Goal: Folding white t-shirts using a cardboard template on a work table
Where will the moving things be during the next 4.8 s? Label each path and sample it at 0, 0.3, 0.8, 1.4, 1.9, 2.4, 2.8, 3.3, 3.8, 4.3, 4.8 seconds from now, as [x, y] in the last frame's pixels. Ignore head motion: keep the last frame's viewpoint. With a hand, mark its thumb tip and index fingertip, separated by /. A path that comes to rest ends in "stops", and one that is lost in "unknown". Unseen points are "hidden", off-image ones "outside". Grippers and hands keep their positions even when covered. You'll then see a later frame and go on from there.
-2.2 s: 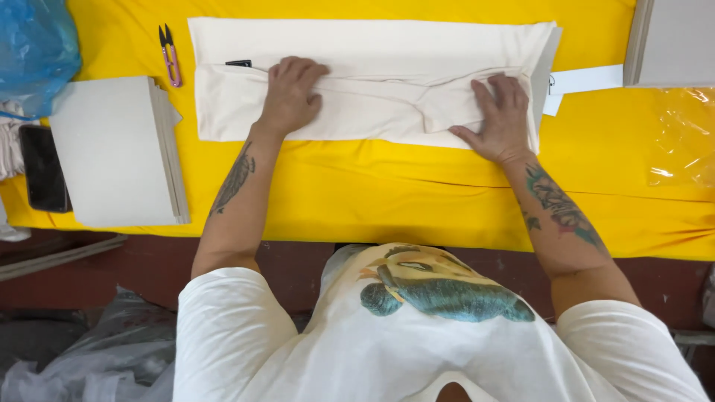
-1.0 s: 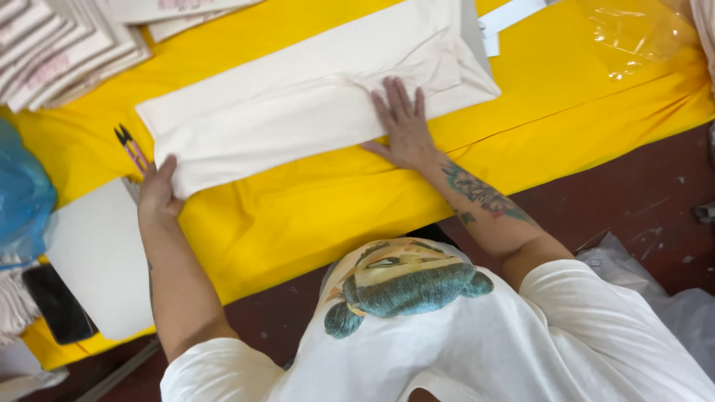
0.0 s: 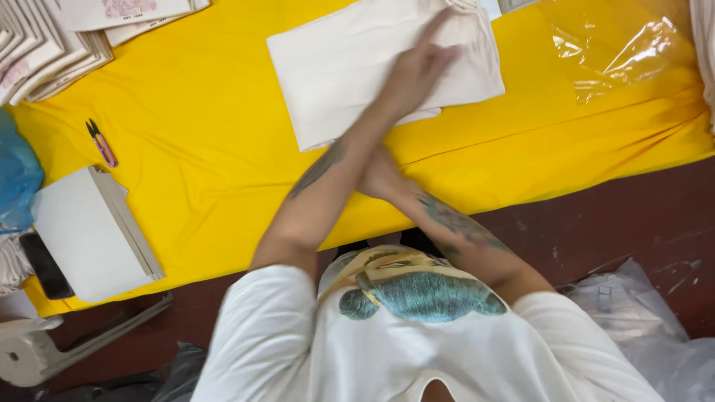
cream t-shirt with pink logo and tags: [380, 67] [377, 63] [379, 65] [381, 69] [372, 62] [324, 128] [317, 126] [319, 131] [321, 132] [317, 136] [294, 136]
left hand: [448, 53]/[437, 15] [337, 97]/[336, 88] [365, 122]/[367, 94] [302, 85]/[269, 69] [310, 72]/[327, 56] [243, 164]/[260, 146] [239, 158]/[206, 132] [372, 137]/[383, 94] [310, 110]/[299, 103] [352, 113]/[340, 98] [330, 121]/[327, 110]
right hand: [346, 159]/[340, 138] [486, 69]/[512, 65] [360, 94]/[365, 58] [393, 68]/[410, 37] [466, 29]/[456, 29] [434, 84]/[446, 89] [405, 102]/[415, 89] [405, 123]/[405, 122] [407, 123]/[408, 121] [401, 131]/[405, 118] [347, 122]/[336, 110]

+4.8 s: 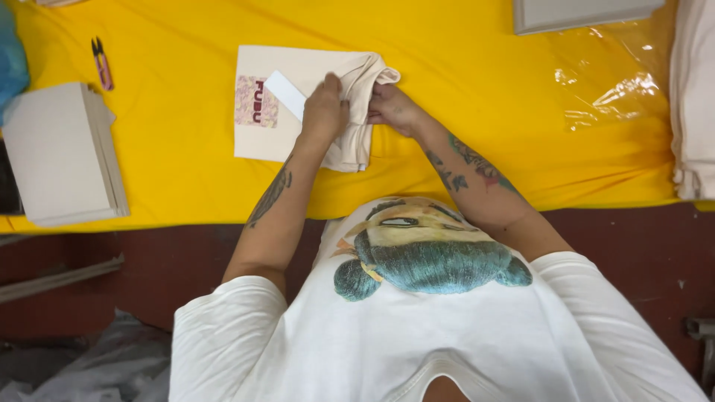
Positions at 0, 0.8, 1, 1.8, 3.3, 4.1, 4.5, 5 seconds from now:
left hand: [341, 101]/[341, 90] [343, 96]/[337, 95] [359, 65]/[349, 68] [358, 72]/[362, 69] [352, 157]/[366, 153] [255, 153]/[254, 151] [270, 160]/[268, 159] [263, 174]/[261, 171]
right hand: [358, 104]/[349, 92] [341, 146]/[331, 96] [344, 151]/[334, 94] [339, 144]/[337, 130] [328, 132]/[317, 90] [358, 159]/[363, 151] [388, 154]/[391, 133] [390, 161]/[395, 149]

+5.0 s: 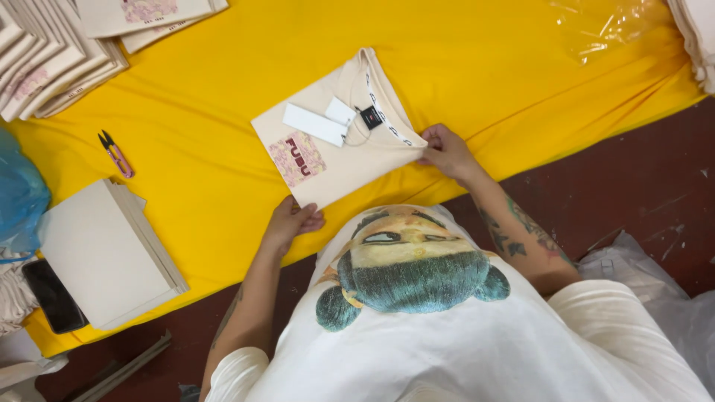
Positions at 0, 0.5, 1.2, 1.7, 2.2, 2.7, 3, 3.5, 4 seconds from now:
cream t-shirt with pink logo and tags: [335, 132] [340, 134] [338, 135] [339, 139] [339, 139] [336, 147] [338, 137] [360, 142] [357, 131]
left hand: [310, 201]/[304, 199] [373, 55]/[359, 47] [370, 59]/[370, 58] [373, 56]/[371, 62] [366, 48]/[360, 46] [383, 69]/[392, 58] [372, 68]/[381, 50] [369, 57]/[376, 54] [424, 119]/[430, 123]
right hand: [423, 146]/[424, 134] [375, 74]/[379, 72] [377, 75]/[376, 69] [376, 76]/[386, 64] [375, 77]/[385, 55] [373, 90]/[376, 91] [405, 121]/[418, 114] [444, 141]/[446, 132] [428, 135]/[432, 132]

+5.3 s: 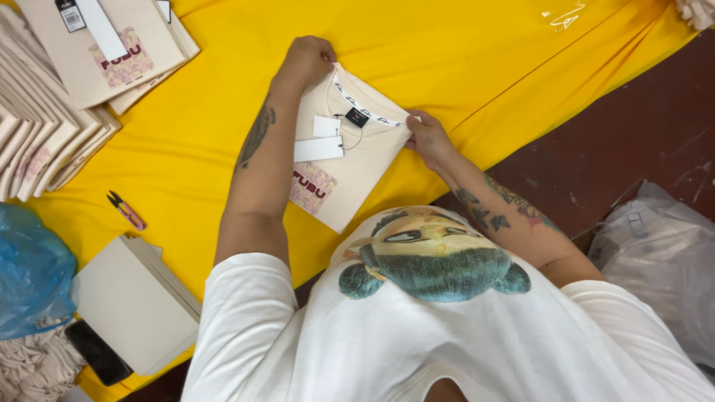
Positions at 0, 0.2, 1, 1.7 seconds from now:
cream t-shirt with pink logo and tags: [338, 151] [340, 148] [328, 170] [316, 126]
left hand: [327, 62]/[334, 59] [334, 60]/[335, 60] [218, 141]/[213, 119] [280, 144]/[275, 141]
right hand: [409, 114]/[403, 114] [409, 111]/[406, 125] [382, 62]/[387, 65] [340, 117]/[355, 108]

